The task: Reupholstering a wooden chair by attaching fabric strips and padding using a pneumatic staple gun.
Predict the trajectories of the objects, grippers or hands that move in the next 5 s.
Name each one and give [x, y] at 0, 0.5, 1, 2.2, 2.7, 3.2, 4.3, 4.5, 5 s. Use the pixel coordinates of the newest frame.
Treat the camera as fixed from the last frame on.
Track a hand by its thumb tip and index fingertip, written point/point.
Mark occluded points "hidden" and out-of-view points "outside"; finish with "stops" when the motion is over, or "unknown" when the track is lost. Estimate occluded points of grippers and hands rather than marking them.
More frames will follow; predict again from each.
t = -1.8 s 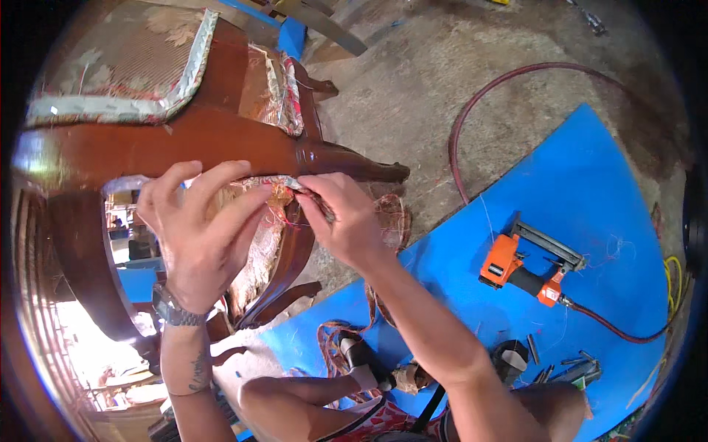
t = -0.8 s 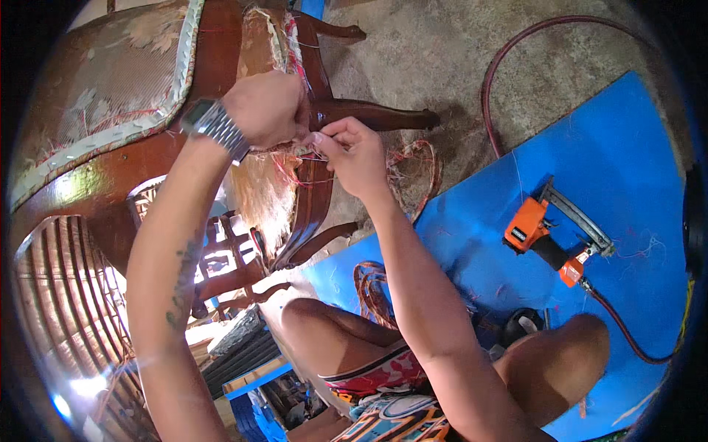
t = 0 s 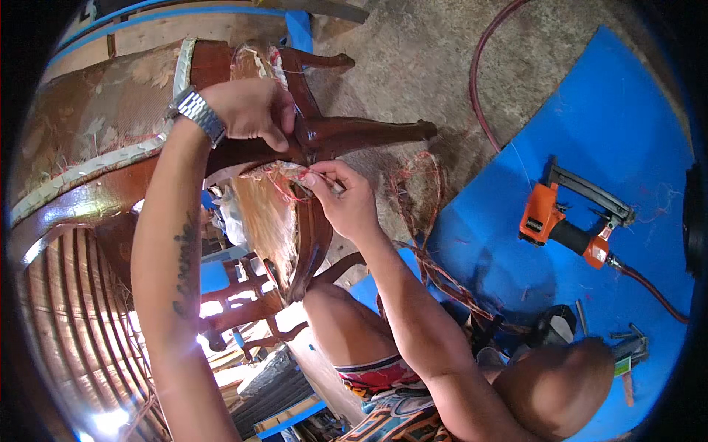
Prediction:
orange pneumatic staple gun: [566, 221] [566, 221] [566, 221] [566, 221] [566, 213] [502, 195] [361, 210] [373, 212] [530, 151]
long frayed floral fabric strip: [310, 177] [302, 165] [302, 164] [313, 156] [319, 148] [315, 149] [290, 154] [295, 152] [308, 158]
small white and green paper scrap: hidden hidden hidden hidden hidden hidden [327, 302] [329, 305] [401, 281]
left hand: [285, 155]/[284, 132] [284, 170]/[283, 150] [281, 162]/[281, 149] [297, 145]/[310, 131] [298, 144]/[312, 124] [298, 142]/[309, 120] [297, 137]/[314, 119] [293, 135]/[305, 115] [323, 222]/[314, 211]
right hand: [308, 178]/[313, 171] [309, 159]/[318, 162] [300, 158]/[307, 156] [420, 137]/[439, 120] [561, 232]/[578, 193] [476, 211]/[485, 189] [358, 201]/[360, 203] [369, 198]/[363, 200] [506, 163]/[551, 143]

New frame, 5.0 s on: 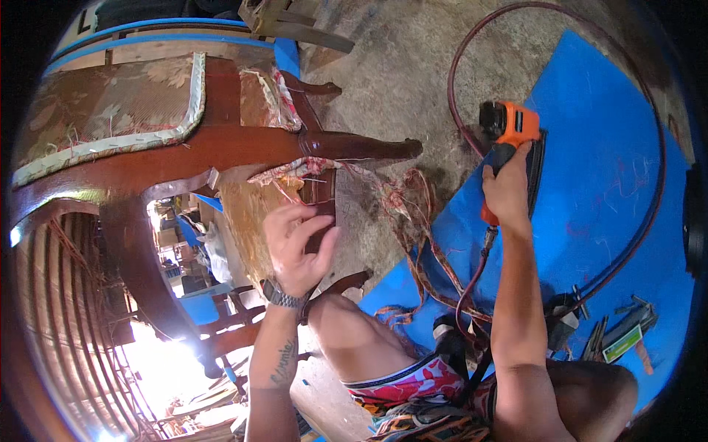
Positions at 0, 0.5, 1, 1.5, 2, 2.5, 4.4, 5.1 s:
orange pneumatic staple gun: [511, 149] [494, 156] stops
long frayed floral fabric strip: [312, 166] [312, 166] [307, 170] [318, 172] [316, 174] [322, 183] [320, 177] [309, 176]
small white and green paper scrap: [409, 277] [465, 249] [508, 225] stops
left hand: [330, 226]/[321, 214] [312, 225]/[295, 205] [305, 224]/[289, 210] [311, 226]/[292, 209] [313, 228]/[303, 218] [345, 214]/[344, 198] [320, 192]/[314, 179] [303, 184]/[291, 186]
right hand: [491, 165]/[529, 141] [470, 175]/[495, 149] [304, 210]/[305, 191] [319, 171]/[329, 177] [323, 172]/[330, 176] [321, 175]/[328, 188] [324, 170]/[322, 174] [314, 172]/[319, 174]

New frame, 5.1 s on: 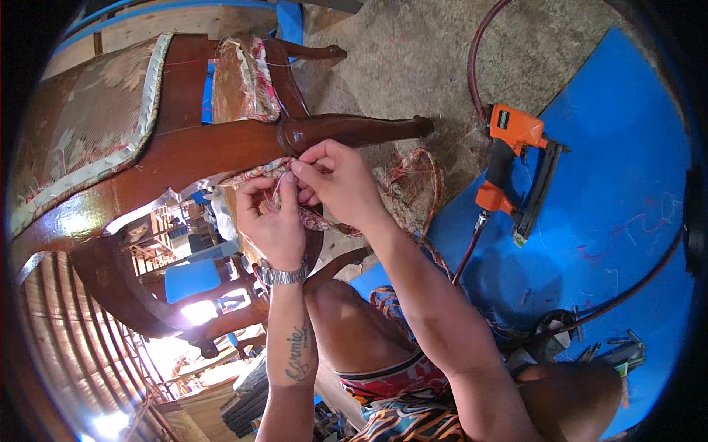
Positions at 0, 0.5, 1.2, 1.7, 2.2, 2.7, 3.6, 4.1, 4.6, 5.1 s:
orange pneumatic staple gun: [513, 158] [513, 158] [522, 149] [453, 113] [390, 200] [389, 195] [367, 176] [521, 94] [525, 133] [533, 144]
long frayed floral fabric strip: [288, 172] [280, 171] [291, 169] [294, 169] [289, 169] [290, 168] [284, 170] [286, 170] [289, 182] [281, 189]
left hand: [284, 178]/[270, 180] [287, 174]/[276, 180] [287, 171]/[279, 184] [296, 177]/[287, 185] [297, 179]/[287, 188] [296, 177]/[285, 188] [297, 187]/[287, 194] [292, 169]/[271, 176] [276, 178]/[262, 177] [270, 183]/[256, 180]
right hand: [296, 165]/[303, 165] [372, 137]/[389, 128] [477, 153]/[535, 145] [449, 170]/[444, 141] [425, 226]/[406, 191] [420, 224]/[399, 191] [400, 213]/[381, 173] [520, 138]/[531, 84] [518, 168]/[530, 119] [342, 156]/[338, 153]

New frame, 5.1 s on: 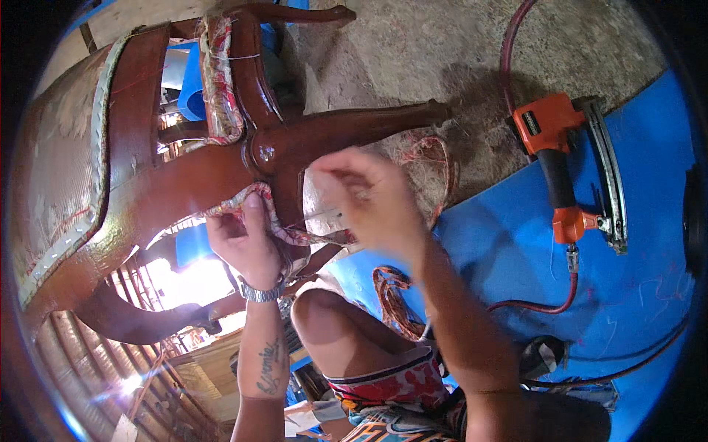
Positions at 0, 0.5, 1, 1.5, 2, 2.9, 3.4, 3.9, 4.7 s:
long frayed floral fabric strip: [265, 201] [280, 206] [301, 223] [303, 262] [335, 239] [303, 214] [332, 200] [275, 245] [281, 217]
left hand: [253, 196]/[239, 192] [254, 204]/[246, 203] [270, 278]/[264, 266] [312, 312]/[330, 297] [364, 367]/[372, 359] [353, 359]/[359, 348] [284, 315]/[283, 308] [262, 271]/[267, 229] [289, 242]/[285, 227]
right hand: [327, 175]/[325, 168] [283, 182]/[299, 173] [304, 259]/[315, 251] [336, 321]/[330, 307] [315, 261]/[298, 274] [237, 273]/[229, 255] [293, 260]/[297, 255] [277, 290]/[278, 287] [550, 177]/[574, 141]

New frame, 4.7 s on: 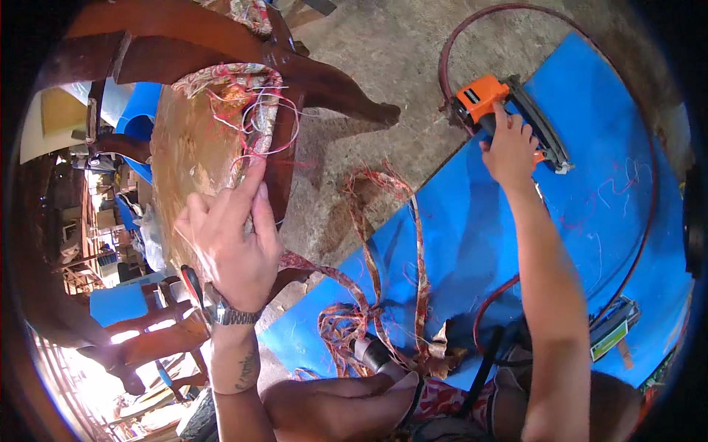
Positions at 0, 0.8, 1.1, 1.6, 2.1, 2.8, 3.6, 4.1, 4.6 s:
orange pneumatic staple gun: [503, 116] [505, 119] [498, 96] [442, 87] [400, 102] [402, 106] [401, 95] [440, 91] [398, 117]
small white and green paper scrap: hidden hidden hidden [425, 176] [411, 181] [398, 189] [390, 179] [397, 177] [392, 191]
left hand: [258, 190]/[262, 156] [252, 192]/[247, 163] [257, 196]/[256, 170] [264, 194]/[265, 173] [264, 197]/[265, 178] [263, 193]/[263, 176] stops
right hand: [490, 146]/[503, 107] [489, 135]/[510, 98] [503, 122]/[507, 93] [434, 131]/[440, 112] [412, 136]/[425, 134] [402, 143]/[403, 129] [414, 142]/[410, 136] [430, 134]/[424, 126] [403, 160]/[410, 150]

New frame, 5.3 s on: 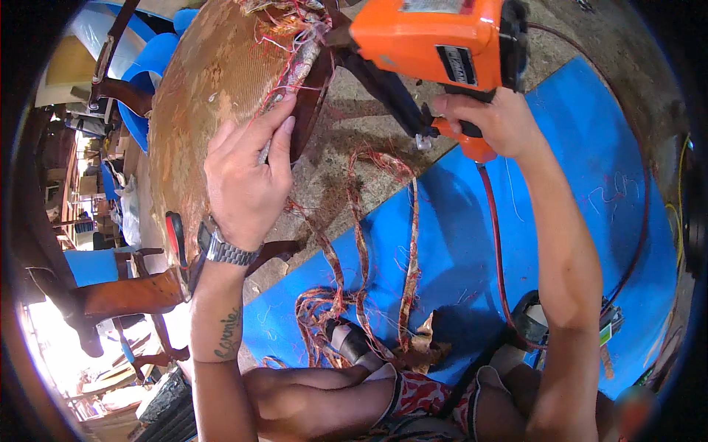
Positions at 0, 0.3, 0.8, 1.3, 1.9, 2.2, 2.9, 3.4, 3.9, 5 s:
orange pneumatic staple gun: [437, 61] [485, 80] [469, 166] [417, 218] [439, 205] [438, 202] [448, 217] [448, 221] [440, 222] [468, 230]
long frayed floral fabric strip: [294, 75] [292, 68] [314, 131] stops
small white and green paper scrap: [424, 143] [459, 156] [416, 291] [399, 276] [431, 254] [437, 257] [574, 250] stops
green staple box: [608, 328] [608, 328] [608, 328] [608, 328] [608, 328] [608, 328] [608, 328] [592, 342] [592, 336] [581, 336]
left hand: [287, 124]/[292, 101] [285, 118]/[288, 94] [402, 191]/[424, 185] [405, 205]/[430, 223] [425, 177]/[453, 200] [425, 177]/[450, 197] [434, 221]/[449, 225] [424, 212]/[446, 216] [421, 224]/[437, 219] [498, 285]/[493, 252]
right hand: [444, 106]/[442, 101] [473, 115]/[477, 103] [506, 143]/[452, 143] [443, 194]/[423, 211] [460, 264]/[465, 239] [454, 256]/[457, 246] [642, 260]/[645, 254] [599, 341]/[601, 338] [619, 314]/[622, 312] [571, 222]/[564, 193]

